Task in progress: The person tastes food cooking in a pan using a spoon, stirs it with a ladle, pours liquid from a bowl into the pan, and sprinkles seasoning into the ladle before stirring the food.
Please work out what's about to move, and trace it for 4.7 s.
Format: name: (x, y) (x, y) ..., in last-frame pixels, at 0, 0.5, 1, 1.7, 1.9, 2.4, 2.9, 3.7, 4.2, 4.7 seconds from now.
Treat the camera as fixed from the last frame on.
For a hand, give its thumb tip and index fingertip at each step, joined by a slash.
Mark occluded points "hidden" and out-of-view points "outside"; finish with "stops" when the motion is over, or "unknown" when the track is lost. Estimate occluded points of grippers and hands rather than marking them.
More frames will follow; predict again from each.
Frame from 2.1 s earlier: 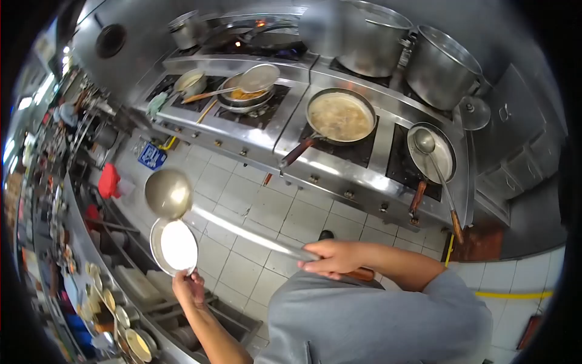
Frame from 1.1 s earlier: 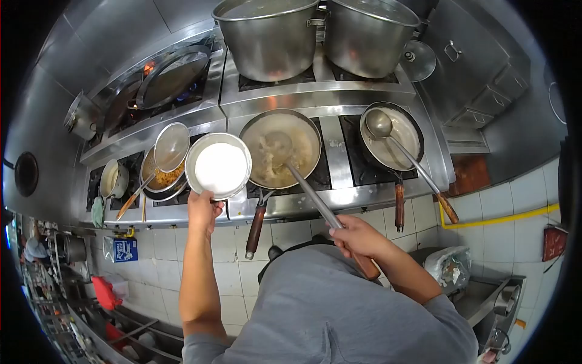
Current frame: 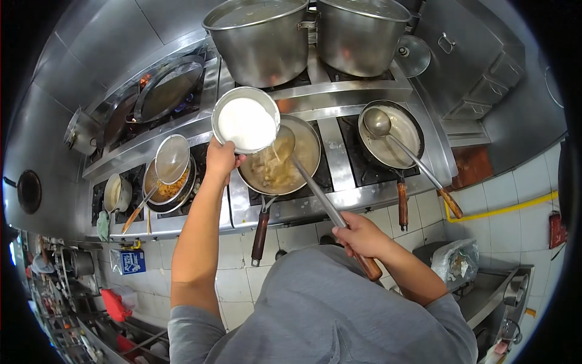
long steel ladle with wooden handle: (318, 193) (320, 192) (322, 190) (316, 204) (319, 192) (324, 191) (315, 195) (316, 211) (331, 184) (318, 206)
metal bowl of white slurry: (246, 120) (245, 114) (245, 110) (247, 109) (243, 109) (237, 117) (231, 118) (245, 112) (230, 121) (196, 224)
left hand: (231, 145)/(232, 134) (231, 140)/(231, 129) (232, 137)/(230, 125) (233, 137)/(232, 126) (230, 136)/(229, 125) (226, 146)/(224, 132) (221, 148)/(219, 134) (231, 140)/(229, 126) (224, 150)/(227, 143) (207, 249)/(206, 241)
right hand: (333, 231)/(331, 230) (337, 226)/(339, 223) (340, 231)/(338, 226) (340, 228)/(336, 232) (338, 234)/(335, 229) (345, 227)/(347, 214) (337, 233)/(331, 229) (336, 233)/(330, 233) (352, 227)/(353, 209) (343, 230)/(335, 229)

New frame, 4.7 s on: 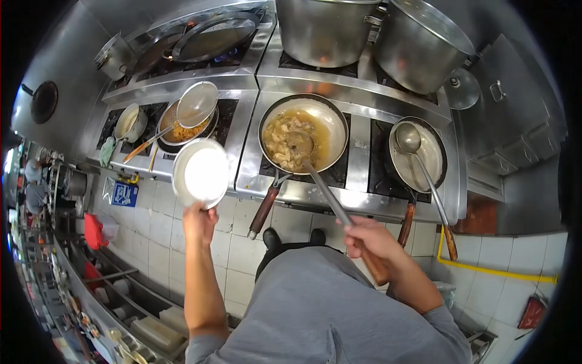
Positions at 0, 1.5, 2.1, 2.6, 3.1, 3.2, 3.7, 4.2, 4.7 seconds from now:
long steel ladle with wooden handle: (329, 196) (347, 192) (329, 205) (346, 176) (340, 202) (342, 198) (349, 166) (347, 192) (360, 164)
metal bowl of white slurry: (201, 174) (205, 250) (220, 239) (222, 188) (249, 139) (249, 132) (268, 113) (283, 93) (287, 84)
left hand: (203, 203)/(205, 194) (210, 273)/(207, 265) (220, 263)/(217, 253) (216, 219)/(216, 206) (238, 166)/(239, 157) (239, 160)/(241, 150) (255, 139)/(253, 125) (268, 120)/(266, 105) (271, 110)/(268, 98)
right hand: (346, 229)/(337, 225) (359, 235)/(358, 229) (342, 227)/(339, 230) (353, 226)/(359, 205) (350, 226)/(347, 227) (354, 226)/(351, 225) (362, 217)/(368, 193) (367, 216)/(359, 216) (371, 215)/(374, 191)

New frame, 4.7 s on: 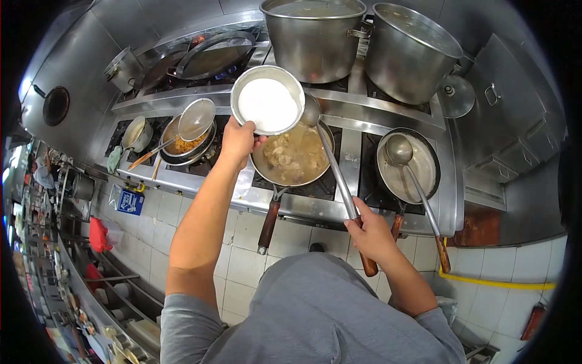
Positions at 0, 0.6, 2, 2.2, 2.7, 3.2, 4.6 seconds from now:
long steel ladle with wooden handle: (337, 174) (330, 198) (310, 213) (310, 211) (299, 203) (309, 198) (325, 174)
metal bowl of white slurry: (267, 100) (274, 91) outside outside hidden hidden hidden
left hand: (252, 125)/(252, 113) (254, 119)/(253, 106) outside outside outside (215, 362)/(218, 359) (276, 230)/(271, 218)
right hand: (348, 223)/(353, 200) (346, 224)/(338, 220) (329, 238)/(325, 235) (322, 242)/(321, 233) (315, 231)/(318, 221) (323, 221)/(324, 220) (335, 219)/(341, 200)

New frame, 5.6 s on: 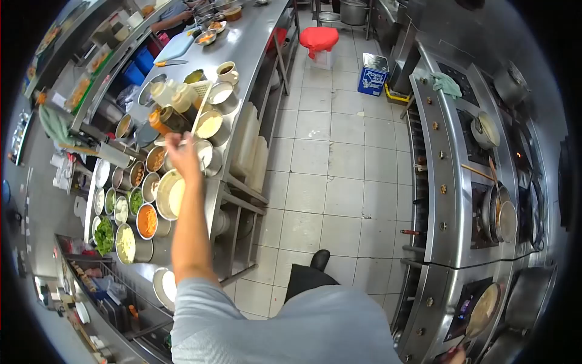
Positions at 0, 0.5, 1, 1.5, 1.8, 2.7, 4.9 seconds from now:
long steel ladle with wooden handle: hidden hidden (473, 334) (468, 357) outside (464, 358) hidden
dark sauce squeeze bottle: (176, 121) (276, 175) (409, 248) (473, 283) (465, 301) (420, 289) hidden

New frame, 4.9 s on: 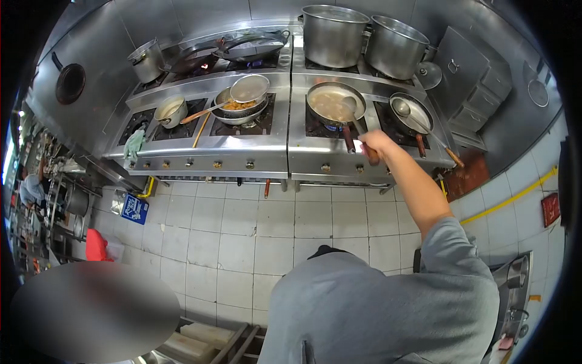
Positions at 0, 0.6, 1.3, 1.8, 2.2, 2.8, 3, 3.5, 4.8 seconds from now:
long steel ladle with wooden handle: hidden hidden (363, 114) (380, 114) (371, 125) hidden hidden hidden (356, 124)

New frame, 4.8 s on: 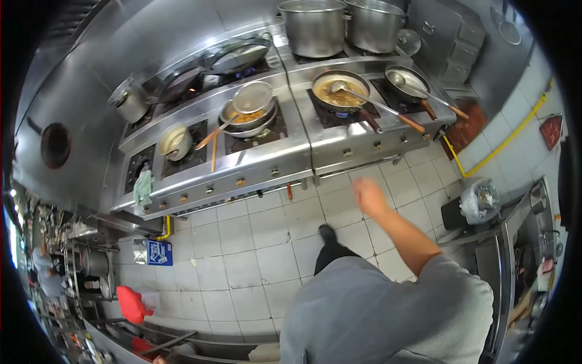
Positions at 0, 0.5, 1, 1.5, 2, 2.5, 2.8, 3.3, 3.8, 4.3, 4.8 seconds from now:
long steel ladle with wooden handle: (377, 105) (373, 96) (382, 87) (383, 78) (382, 88) (379, 96) (380, 96) (377, 94) (379, 88) (370, 85) (373, 85)
small metal tasting spoon: hidden (313, 175) (315, 111) (335, 67) (333, 75) (356, 39) (372, 19) (344, 1) (313, 104) (319, 127) (320, 125)
left hand: (161, 359)/(158, 356) (302, 176)/(302, 179) (314, 108)/(315, 111) (328, 63)/(328, 66) (319, 70)/(322, 72) (336, 24)/(341, 30) (350, 7)/(354, 15) (354, 4)/(355, 11) (295, 100)/(300, 104) (303, 124)/(308, 128) (305, 122)/(310, 126)
right hand: (358, 194)/(357, 190) (396, 120)/(394, 112) (401, 110)/(401, 115) (408, 106)/(403, 109) (405, 117)/(400, 118) (398, 123)/(398, 114) (399, 121)/(398, 113) (399, 121)/(398, 114) (398, 117)/(397, 106) (395, 101)/(388, 106) (397, 115)/(396, 108)

